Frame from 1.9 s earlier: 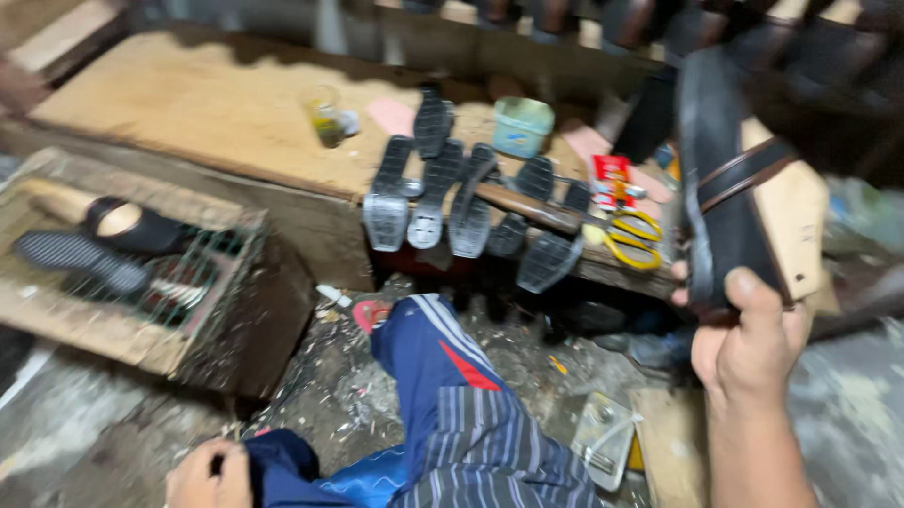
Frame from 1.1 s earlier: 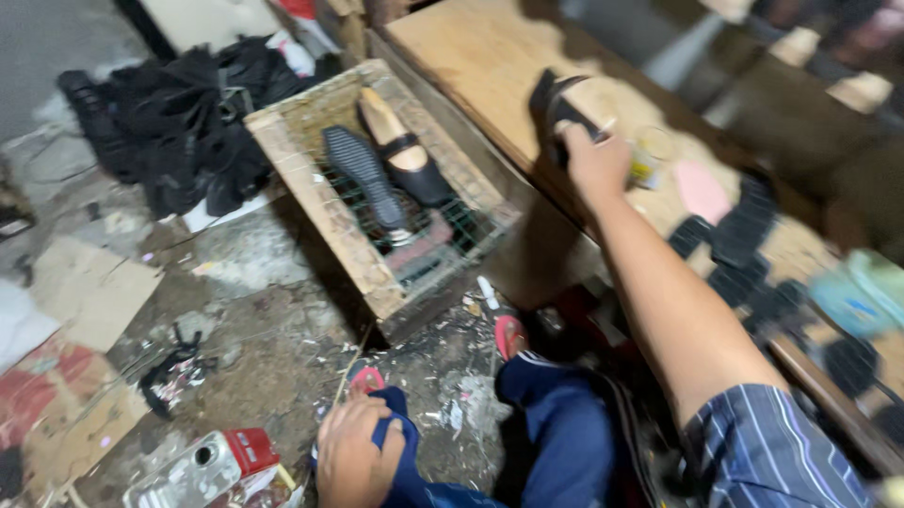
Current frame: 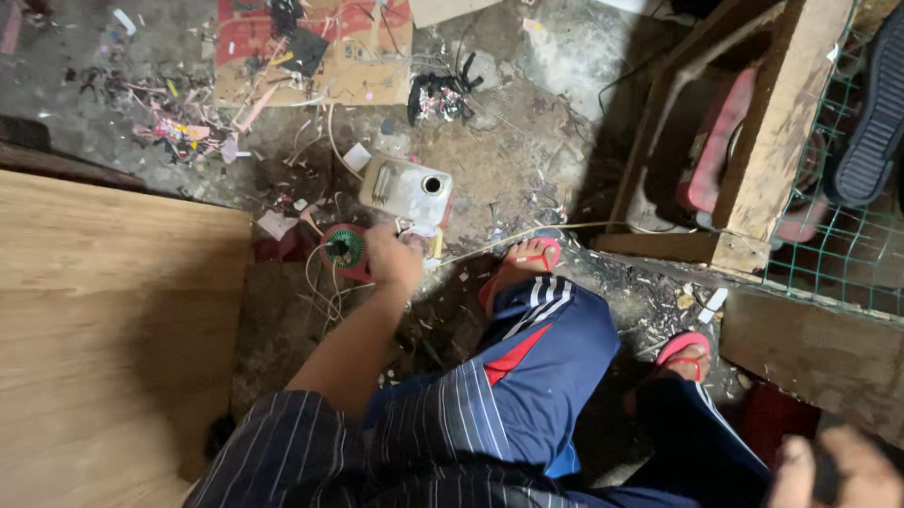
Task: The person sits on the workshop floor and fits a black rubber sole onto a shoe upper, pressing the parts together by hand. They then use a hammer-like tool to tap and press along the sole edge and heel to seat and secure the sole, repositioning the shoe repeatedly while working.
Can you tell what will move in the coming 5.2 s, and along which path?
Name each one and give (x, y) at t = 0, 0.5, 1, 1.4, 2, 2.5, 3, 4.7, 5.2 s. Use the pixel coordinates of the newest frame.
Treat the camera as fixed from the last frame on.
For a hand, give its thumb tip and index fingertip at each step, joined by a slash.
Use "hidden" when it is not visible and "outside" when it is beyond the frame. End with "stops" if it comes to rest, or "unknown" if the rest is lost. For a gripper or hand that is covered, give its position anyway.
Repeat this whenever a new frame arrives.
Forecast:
left hand: (416, 229)/(394, 217) (459, 277)/(417, 257) (505, 285)/(489, 264) (683, 394)/(709, 399) (495, 205)/(483, 196) (467, 173)/(460, 171) (463, 188)/(451, 184) unknown
right hand: (829, 401)/(843, 401) outside outside outside (740, 481)/(801, 461) (764, 477)/(805, 480) (783, 493)/(816, 493) unknown

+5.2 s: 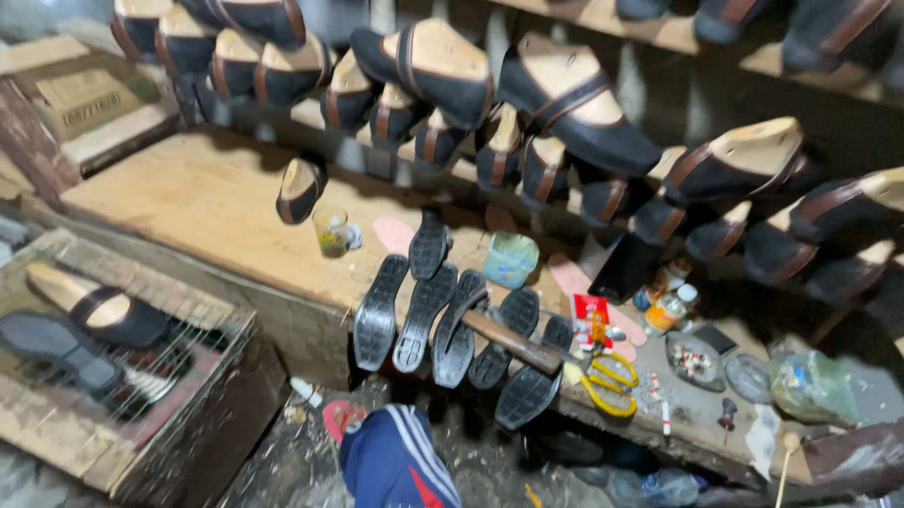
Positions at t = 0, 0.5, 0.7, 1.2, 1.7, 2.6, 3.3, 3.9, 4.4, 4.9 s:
black strapped shoe on wooden last: (102, 306) (102, 306) (102, 306) (102, 306) (86, 291) (157, 315) (83, 293) (85, 304) stops
black shoe upper with pink underside: hidden hidden (279, 470) (266, 496) (317, 433) outside outside outside outside outside
black ribbed rubber sole: (59, 351) (59, 351) (59, 351) (59, 351) (59, 351) (59, 351) (59, 351) (59, 351) (59, 365) (89, 428)

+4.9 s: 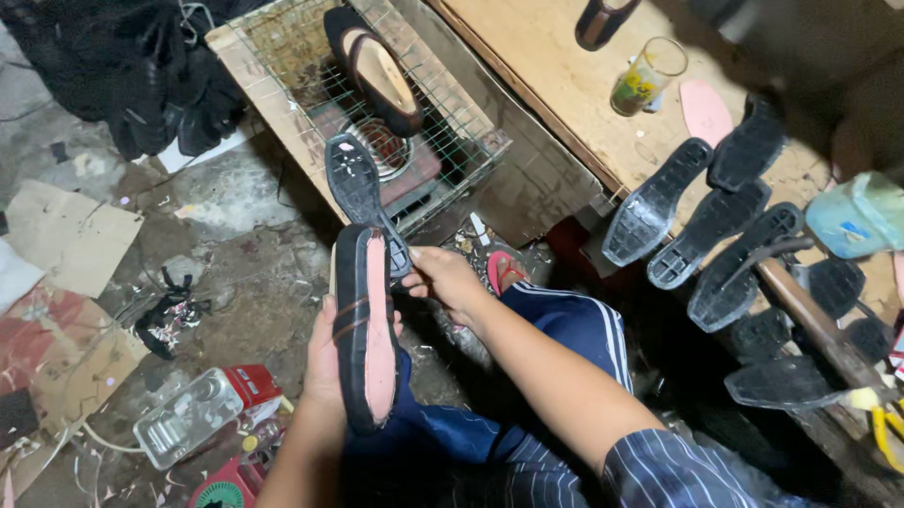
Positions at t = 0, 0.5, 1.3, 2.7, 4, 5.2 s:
black shoe upper with pink underside: (364, 327) (351, 337) (338, 347) (314, 363) (290, 442) (300, 454)
black ribbed rubber sole: (362, 198) (359, 199) (348, 197) (338, 211) (486, 360) (403, 422)
black ribbed rubber sole: (657, 200) (657, 200) (667, 187) (313, 88) (272, 176) (272, 176)
left hand: (320, 286)/(379, 282) (305, 297)/(371, 274) (285, 312)/(359, 301) (256, 334)/(344, 320) (182, 472)/(235, 406) (302, 471)/(290, 382)
right hand: (403, 243)/(386, 246) (603, 237)/(582, 241) (680, 226)/(671, 205) (356, 149)/(345, 121) (480, 387)/(458, 357) (417, 409)/(402, 379)

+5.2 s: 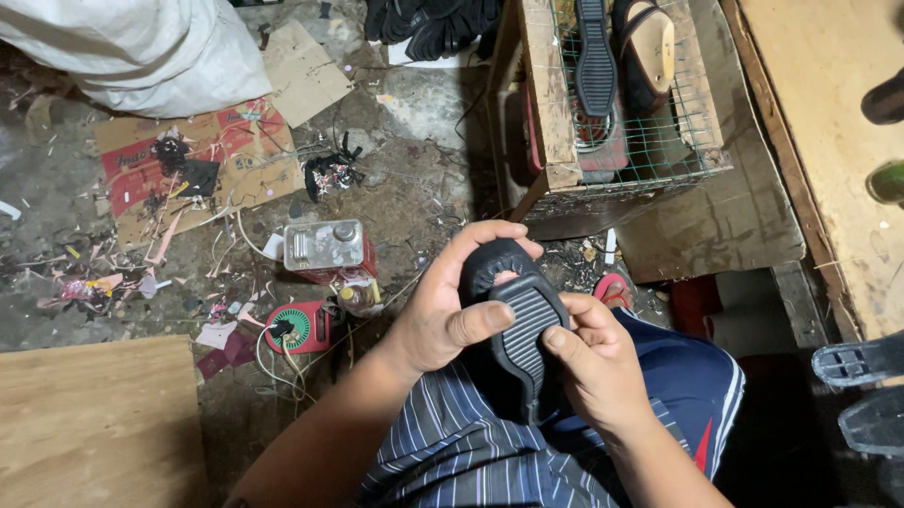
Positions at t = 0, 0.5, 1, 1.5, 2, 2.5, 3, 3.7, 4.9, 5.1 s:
black shoe upper with pink underside: (497, 289) (491, 298) (500, 290) (504, 291) (503, 293) (505, 301) (471, 281) (458, 289) (574, 370) (577, 370)
black ribbed rubber sole: (530, 339) (538, 334) (529, 325) (527, 323) (524, 322) (522, 332) (488, 252) (464, 261) (567, 396) (569, 396)
left hand: (499, 300)/(515, 234) (501, 289)/(514, 254) (523, 316)/(524, 237) (527, 301)/(526, 239) (524, 299)/(524, 244) (521, 298)/(525, 255) (449, 185)/(443, 172) (435, 209)/(422, 190) (527, 399)/(530, 341) (533, 395)/(529, 350)
right hand: (558, 332)/(551, 303) (569, 331)/(557, 304) (554, 332)/(553, 304) (552, 326)/(552, 298) (550, 328)/(549, 299) (544, 330)/(545, 311) (521, 339)/(531, 285) (502, 346)/(511, 288) (633, 429)/(637, 421) (632, 428)/(635, 424)

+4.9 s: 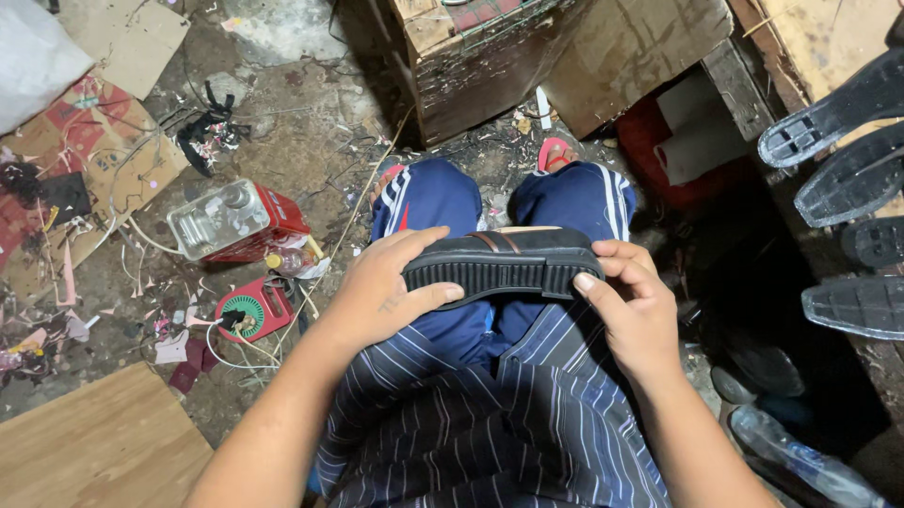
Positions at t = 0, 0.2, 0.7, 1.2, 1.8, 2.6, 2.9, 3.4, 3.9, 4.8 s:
black shoe upper with pink underside: (501, 246) (505, 244) (508, 253) (526, 254) (485, 256) (498, 250) (494, 256) (471, 243) (432, 262) (426, 258)
black ribbed rubber sole: (501, 275) (505, 275) (491, 286) (520, 316) (493, 316) (500, 308) (497, 307) (490, 274) (429, 285) (429, 281)
left hand: (455, 295)/(442, 232) (460, 288)/(445, 242) (569, 224)/(528, 236) (537, 176)/(579, 203) (493, 182)/(530, 198) (530, 310)/(531, 211) (523, 312)/(523, 223) (492, 282)/(462, 207) (426, 292)/(416, 239) (422, 282)/(411, 248)
right hand: (583, 282)/(585, 273) (581, 283)/(585, 277) (573, 307)/(577, 289) (580, 313)/(589, 265) (538, 289)/(552, 258) (538, 295)/(557, 267) (533, 305)/(550, 276) (511, 289)/(523, 226) (444, 303)/(448, 263) (438, 290)/(456, 251)

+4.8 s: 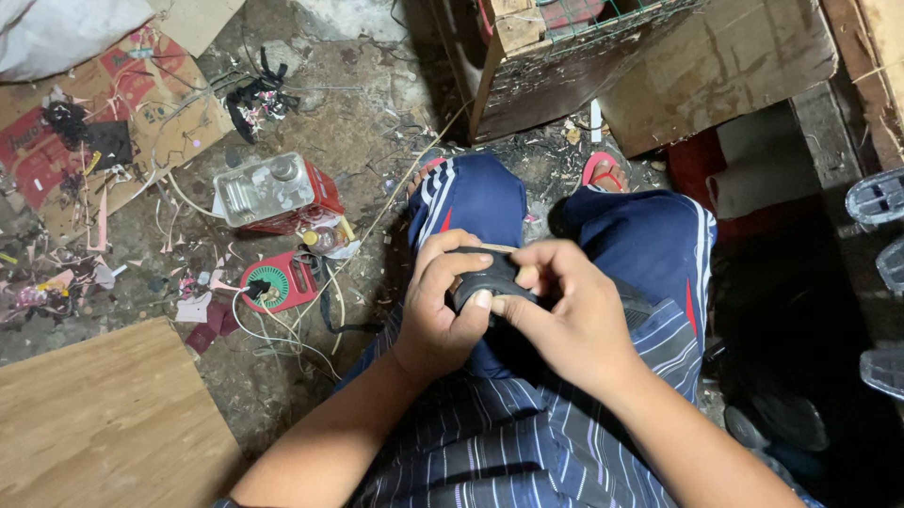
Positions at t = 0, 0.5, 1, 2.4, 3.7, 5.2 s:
black shoe upper with pink underside: (490, 270) (527, 258) (535, 259) (533, 263) (578, 260) (610, 249)
black ribbed rubber sole: (490, 294) (529, 290) (527, 290) (526, 291) (581, 294) (624, 238)
left hand: (482, 293)/(478, 258) (480, 277)/(470, 244) (483, 276)/(475, 243) (504, 281)/(495, 246) (581, 287)/(564, 246) (622, 283)/(604, 192)
right hand: (498, 304)/(523, 267) (565, 307)/(587, 259) (561, 301)/(582, 286) (532, 287)/(555, 251) (605, 291)/(629, 258) (604, 340)/(673, 256)

